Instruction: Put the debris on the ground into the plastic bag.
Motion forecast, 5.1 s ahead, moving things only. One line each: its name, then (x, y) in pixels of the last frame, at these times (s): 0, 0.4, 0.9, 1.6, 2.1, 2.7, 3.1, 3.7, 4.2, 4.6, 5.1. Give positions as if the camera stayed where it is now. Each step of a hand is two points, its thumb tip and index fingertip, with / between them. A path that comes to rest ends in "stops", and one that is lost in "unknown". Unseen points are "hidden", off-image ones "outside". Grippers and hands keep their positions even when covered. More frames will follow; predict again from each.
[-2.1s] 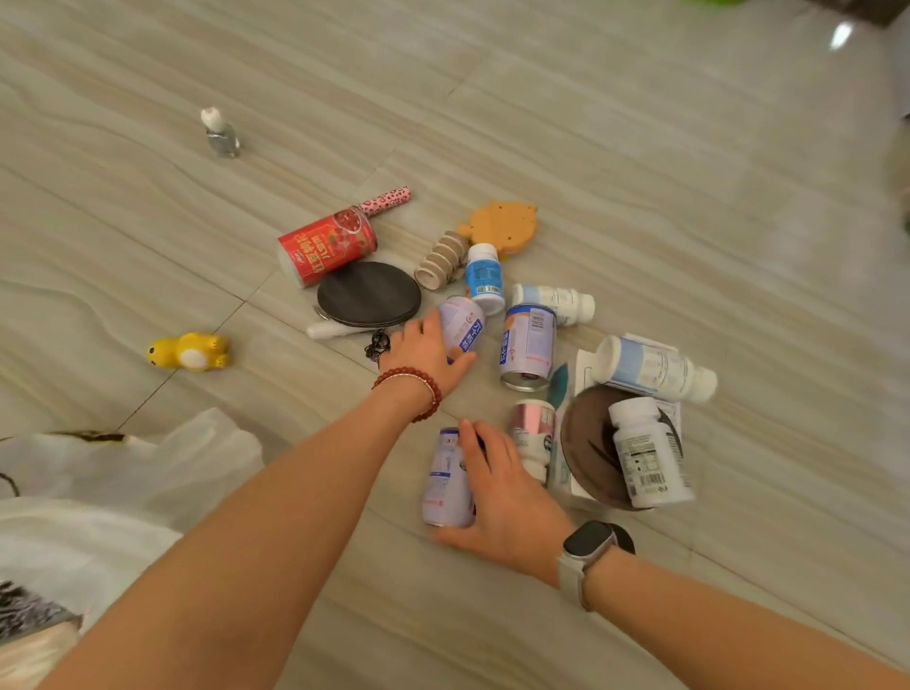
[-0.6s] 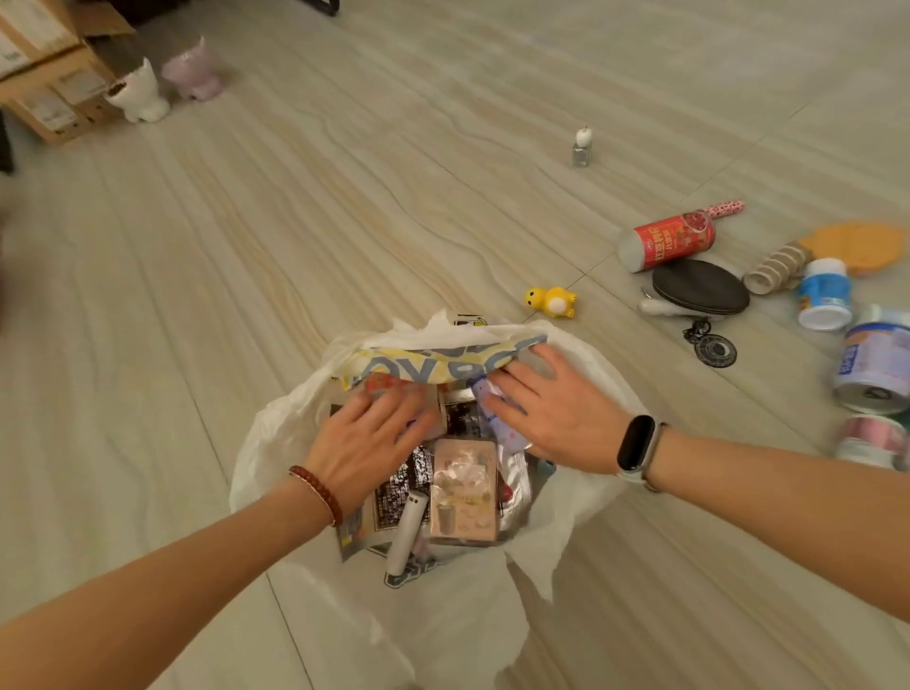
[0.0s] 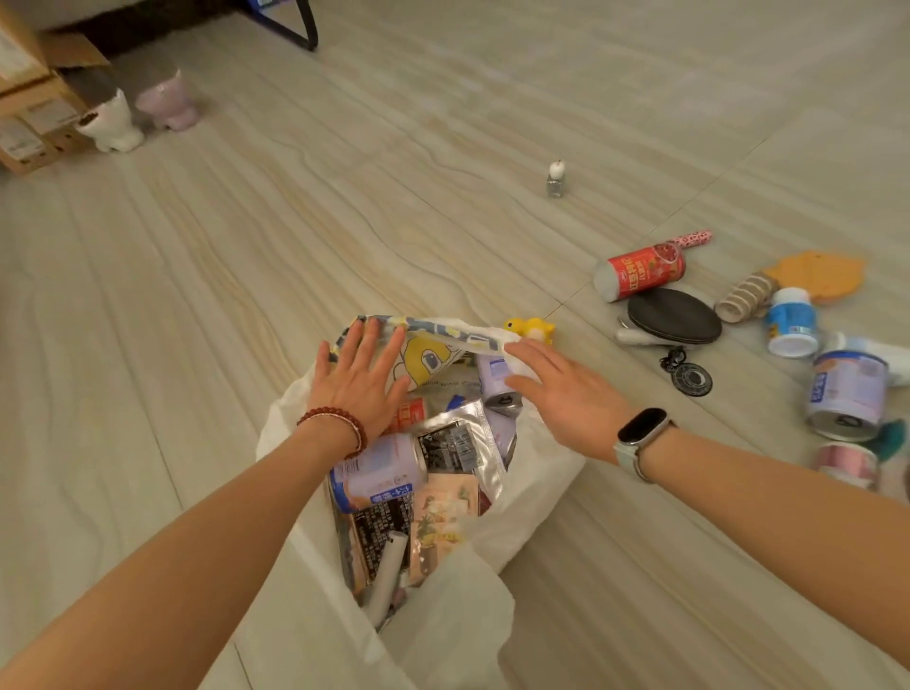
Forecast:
pink-label pill bottle: (847, 465) (847, 465) (847, 465) (771, 441) (404, 402) (414, 377) (420, 364) stops
wide white supplement bottle: outside outside outside (909, 440) (511, 418) (492, 373) hidden hidden hidden hidden hidden
small dark round jar: outside outside outside outside outside outside outside (904, 630) outside outside (720, 378)
brown coffee-cup coaster: outside outside outside outside outside outside outside outside outside outside (548, 394)
white printed plastic bag: (419, 491) (428, 483) (468, 484) stops
left hand: (410, 370)/(402, 319) (466, 346)/(451, 327) (822, 475)/(805, 430) (795, 461)/(764, 422) (422, 426)/(394, 373) (485, 398)/(482, 366) (686, 488)/(687, 462) (733, 529)/(721, 501) outside/(907, 508) (894, 491)/(905, 498) (553, 322)/(559, 328)
right hand: (568, 422)/(531, 395) (572, 402)/(547, 353) outside (897, 427)/outside (517, 398)/(511, 365) (575, 422)/(546, 387) (829, 609)/(819, 578) (869, 628)/(863, 584) outside outside (696, 370)/(688, 347)

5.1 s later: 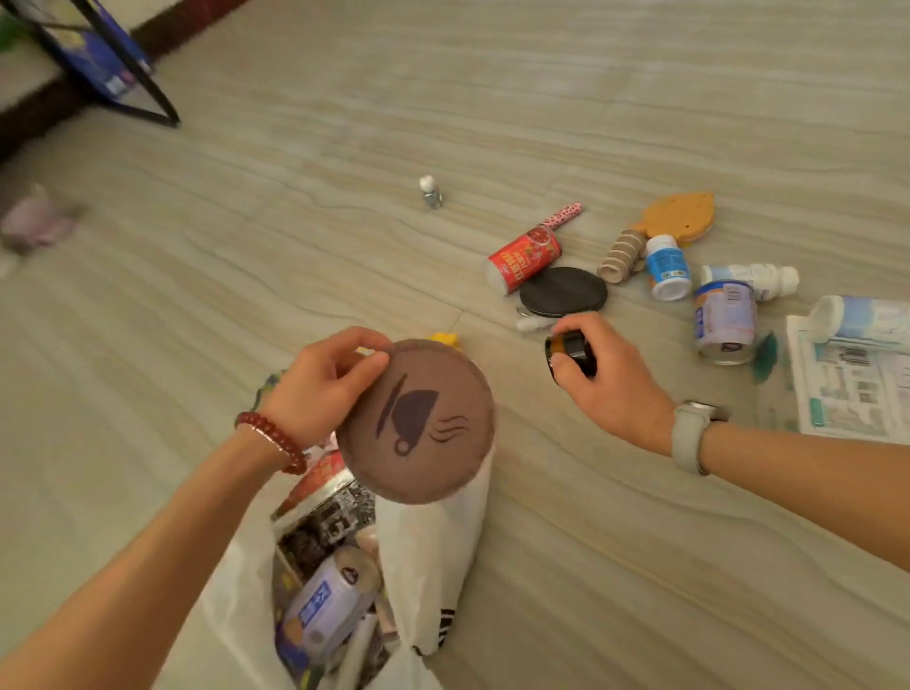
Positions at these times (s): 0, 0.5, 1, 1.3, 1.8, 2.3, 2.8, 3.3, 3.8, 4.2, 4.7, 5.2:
small dark round jar: (570, 356) (303, 487) hidden hidden hidden hidden hidden hidden hidden hidden hidden hidden
brown coffee-cup coaster: (415, 421) (328, 543) stops
large white bottle with pale blue label: (862, 322) (862, 322) (862, 322) (862, 322) (869, 324) (828, 388) (792, 342) (480, 346) (322, 495) (437, 430) (409, 454) (408, 457)
white and teal carton: (839, 384) (839, 384) (839, 384) (839, 384) (839, 384) (772, 404) (745, 390) (323, 382) (149, 468) (294, 463) (315, 461) (321, 441)
white printed plastic bag: (355, 548) (313, 554) (570, 403) (570, 403) (570, 403) (570, 403) (570, 403) (570, 403) (570, 403) (347, 564) (356, 544) (371, 536)
left hand: (396, 353)/(400, 357) (253, 429)/(251, 405) (354, 376)/(355, 353) (561, 346)/(559, 322) (722, 383)/(697, 370) (756, 450)/(693, 364) (707, 430)/(655, 334) (340, 406)/(257, 326) (208, 457)/(152, 426) (344, 456)/(277, 393) (356, 439)/(301, 419) (298, 415)/(305, 437)
right hand: (549, 355)/(546, 331) (302, 503)/(282, 450) (474, 427)/(444, 408) (725, 344)/(700, 307) (844, 347)/(872, 344) (828, 387)/(820, 384) (787, 351)/(795, 325) (469, 358)/(476, 330) (320, 522)/(329, 457) (438, 446)/(451, 406) (410, 459)/(417, 439) (458, 418)/(465, 411)

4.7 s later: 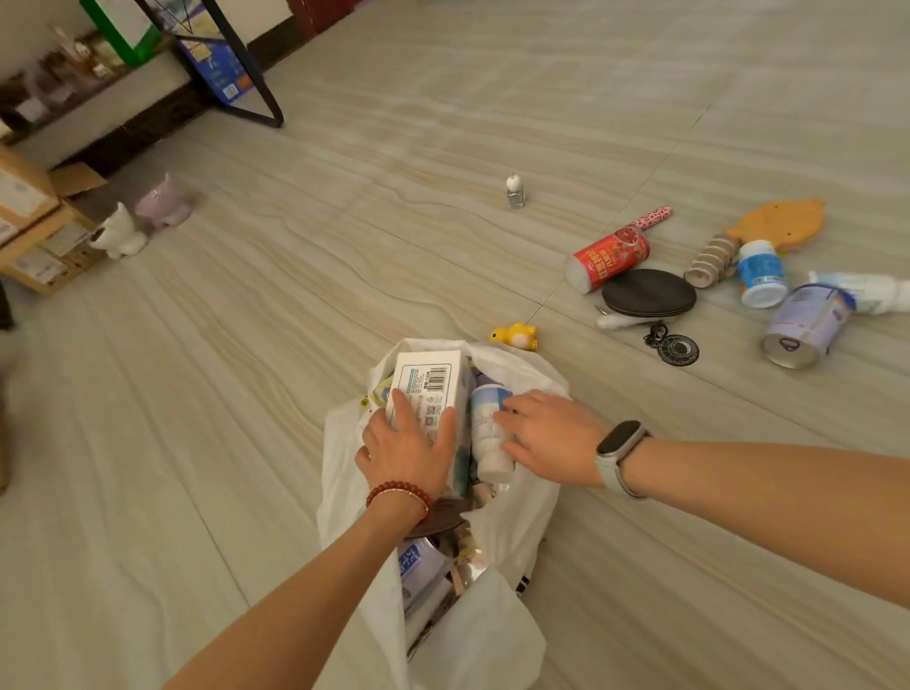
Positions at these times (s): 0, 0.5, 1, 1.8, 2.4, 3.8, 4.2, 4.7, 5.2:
lavender drink can: (806, 326) (806, 326) (806, 326) (806, 326) (806, 326) (507, 442) (512, 463) (613, 439) (626, 475)
white and teal carton: (431, 413) (425, 390) stops
flat white product box: outside outside outside outside outside (629, 294) (530, 429) (498, 421) (462, 413)
white printed plastic bag: (441, 505) (446, 505) (448, 451) (503, 473) stops
left hand: (447, 408)/(396, 387) (393, 383)/(396, 405) (317, 342)/(318, 348) (657, 361)/(645, 334) (795, 376)/(761, 335) (492, 487)/(488, 407) (504, 451)/(468, 427) (430, 438)/(416, 402) (489, 462)/(478, 436)
right hand: (497, 432)/(500, 416) (544, 400)/(548, 395) (565, 312)/(555, 291) (736, 361)/(722, 324) outside (643, 371)/(639, 295) (578, 479)/(538, 407) (484, 475)/(493, 431) (630, 477)/(632, 415)

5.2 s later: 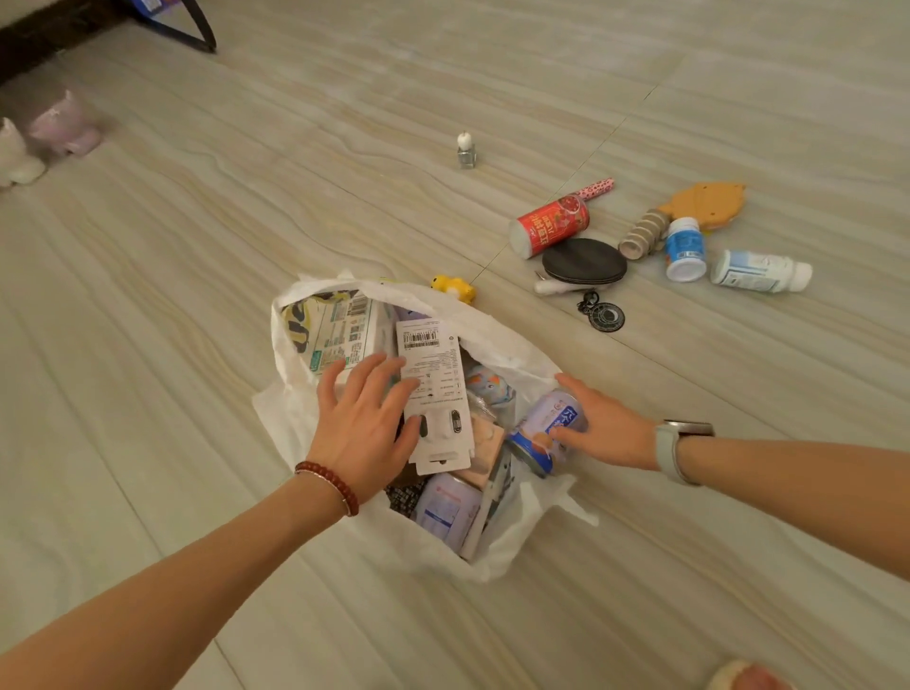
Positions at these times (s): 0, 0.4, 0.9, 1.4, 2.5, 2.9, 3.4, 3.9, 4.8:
lavender drink can: (547, 430) (508, 462) (455, 465) stops
translucent white tube: (559, 287) (559, 287) (559, 287) (559, 287) (559, 287) (559, 287) (564, 293) (539, 266) (376, 394)
black round keychain: (606, 316) (606, 316) (606, 316) (606, 316) (606, 316) (606, 316) (609, 317) (601, 327) (466, 251)
white printed plastic bag: (419, 420) (419, 420) (417, 408) (342, 383) (380, 414) stops
left hand: (415, 413)/(408, 389) (548, 558)/(520, 521) (425, 494)/(436, 481) (303, 319)/(317, 329) (515, 346)/(495, 336) (551, 307)/(536, 282) (561, 296)/(542, 290) (530, 258)/(512, 247) (371, 400)/(366, 374)
right hand: (550, 430)/(558, 375) (534, 452)/(531, 444) (544, 409)/(533, 401) (478, 369)/(464, 369) (571, 332)/(544, 321) (604, 325)/(613, 304) (603, 316)/(620, 307) (602, 317)/(603, 316) (443, 228)/(459, 255)

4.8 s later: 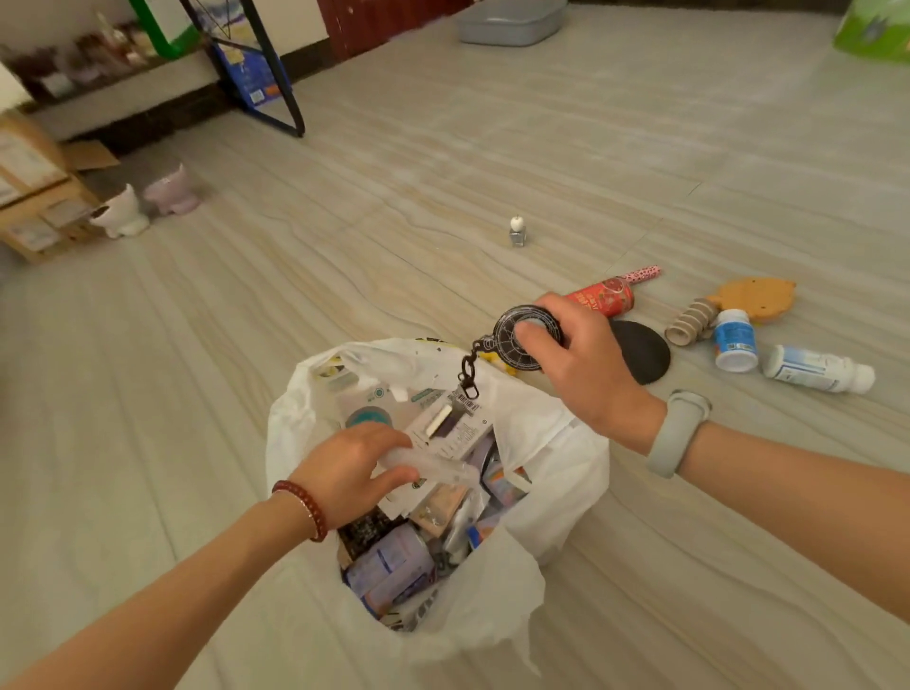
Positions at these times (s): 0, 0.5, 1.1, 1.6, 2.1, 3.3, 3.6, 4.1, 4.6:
black round keychain: (526, 337) (500, 477) (500, 477) (500, 477) (500, 477) hidden hidden hidden hidden
yellow toy figure: (496, 360) (496, 360) (514, 361) (504, 373) (505, 336) (452, 533) stops
round black-backed bear coaster: (640, 351) (640, 351) (627, 348) (624, 351) (629, 330) (475, 462) (481, 475) stops
left hand: (429, 473)/(417, 441) (445, 453)/(446, 428) (518, 342)/(510, 322) (517, 367)/(508, 358) (537, 343)/(529, 322) (447, 534)/(413, 459) (475, 534)/(447, 479) (513, 403)/(510, 392) (581, 351)/(575, 318)
right hand: (511, 319)/(523, 344) (518, 399)/(497, 380) (620, 370)/(639, 350) (599, 367)/(620, 349) (650, 354)/(649, 343) (515, 453)/(476, 404) (510, 462)/(469, 425) (604, 382)/(593, 361) (620, 396)/(628, 394)

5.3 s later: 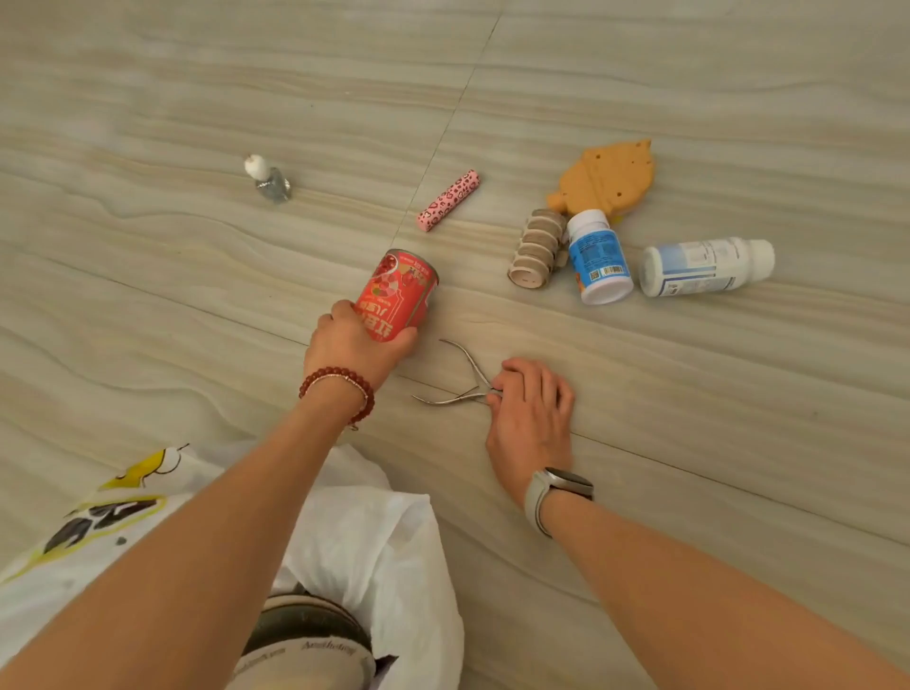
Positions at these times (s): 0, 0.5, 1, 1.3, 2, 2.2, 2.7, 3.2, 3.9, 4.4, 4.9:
red food can: (394, 296) (204, 554) outside outside outside outside outside stops
metal cuticle nippers: (472, 386) (479, 401) outside outside outside outside hidden hidden hidden outside hidden
small bright-blue-label bottle: (599, 258) (599, 258) (599, 258) (599, 258) (599, 258) (599, 258) (599, 258) (599, 258) (611, 319) (113, 685) outside
slim white bottle with pale blue label: (707, 266) (707, 266) (707, 266) (707, 266) (707, 266) (707, 266) (707, 266) (705, 272) (691, 326) (440, 443) outside
left hand: (412, 326)/(355, 310) (268, 623)/(154, 519) outside outside outside outside (388, 550)/(372, 496) (556, 314)/(522, 290) (616, 337)/(581, 318) outside/(59, 606) outside
right hand: (496, 394)/(493, 387) (501, 385)/(502, 375) (357, 560)/(316, 640) outside outside/(328, 682) outside (558, 401)/(535, 350) (701, 312)/(687, 241) (703, 331)/(690, 286) (408, 477)/(425, 401) outside

